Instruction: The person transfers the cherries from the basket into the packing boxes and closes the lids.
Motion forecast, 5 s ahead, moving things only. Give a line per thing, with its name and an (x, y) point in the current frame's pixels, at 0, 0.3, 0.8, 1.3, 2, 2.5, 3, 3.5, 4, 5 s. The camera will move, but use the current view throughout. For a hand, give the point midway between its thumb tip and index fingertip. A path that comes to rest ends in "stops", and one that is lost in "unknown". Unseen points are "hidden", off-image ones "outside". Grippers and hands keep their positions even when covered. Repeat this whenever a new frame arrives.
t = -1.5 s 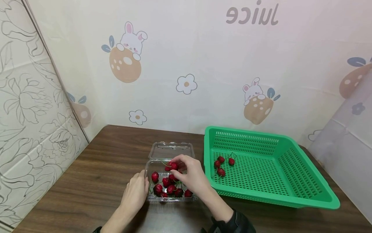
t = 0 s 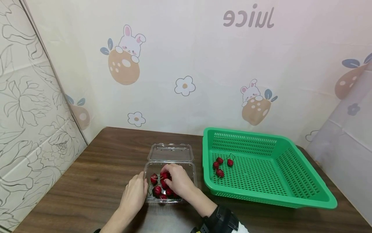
right hand: (168, 177) (167, 178) (167, 177) (168, 178) (178, 185) (188, 188) (203, 181) (217, 175) (223, 169) (223, 167)

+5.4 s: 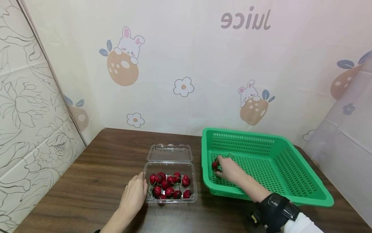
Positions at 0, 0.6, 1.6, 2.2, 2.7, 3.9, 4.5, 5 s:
pair of red cherries: (216, 168) (215, 168) (214, 168) (214, 169) (214, 169) (216, 170) (219, 165) (219, 159)
right hand: (222, 170) (221, 168) (222, 175) (224, 175) (224, 175) (226, 170) (228, 165) (228, 160)

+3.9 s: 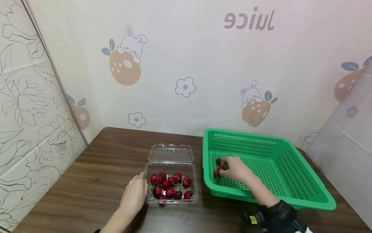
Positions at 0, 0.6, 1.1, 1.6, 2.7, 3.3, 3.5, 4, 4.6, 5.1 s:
pair of red cherries: (218, 172) (220, 166) (221, 160) (217, 157) (191, 159) (184, 163) (183, 164) (180, 168) (178, 173) (178, 174)
right hand: (227, 172) (229, 167) (230, 161) (225, 158) (197, 161) (189, 165) (187, 166) (184, 170) (183, 176) (184, 180)

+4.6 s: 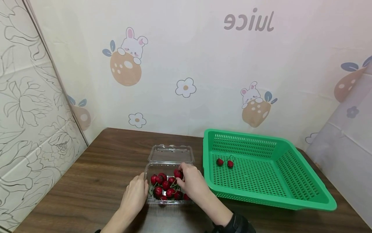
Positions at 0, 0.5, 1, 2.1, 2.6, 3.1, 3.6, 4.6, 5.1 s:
right hand: (183, 176) (185, 180) (187, 184) (188, 186) (188, 187) (190, 194) (199, 202) (223, 182) (230, 164)

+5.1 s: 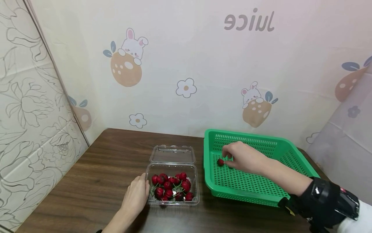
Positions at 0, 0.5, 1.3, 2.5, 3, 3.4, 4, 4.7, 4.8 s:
pair of red cherries: (225, 163) (225, 163) (225, 163) (225, 163) (225, 164) (226, 164) (227, 161) (223, 156) (222, 156)
right hand: (231, 164) (234, 156) (236, 152) (236, 158) (237, 158) (238, 158) (239, 157) (234, 152) (234, 152)

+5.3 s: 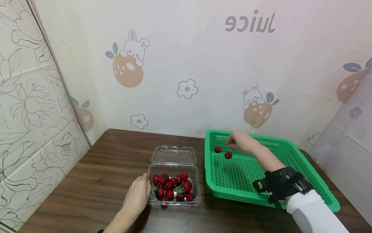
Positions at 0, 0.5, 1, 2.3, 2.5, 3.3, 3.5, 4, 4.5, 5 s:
pair of red cherries: (223, 153) (222, 150) (213, 153) (185, 172) (180, 175) (172, 186) (172, 187) (170, 190) stops
right hand: (234, 148) (234, 146) (226, 150) (200, 171) (195, 175) (184, 187) (184, 188) (183, 190) (182, 193) (183, 194)

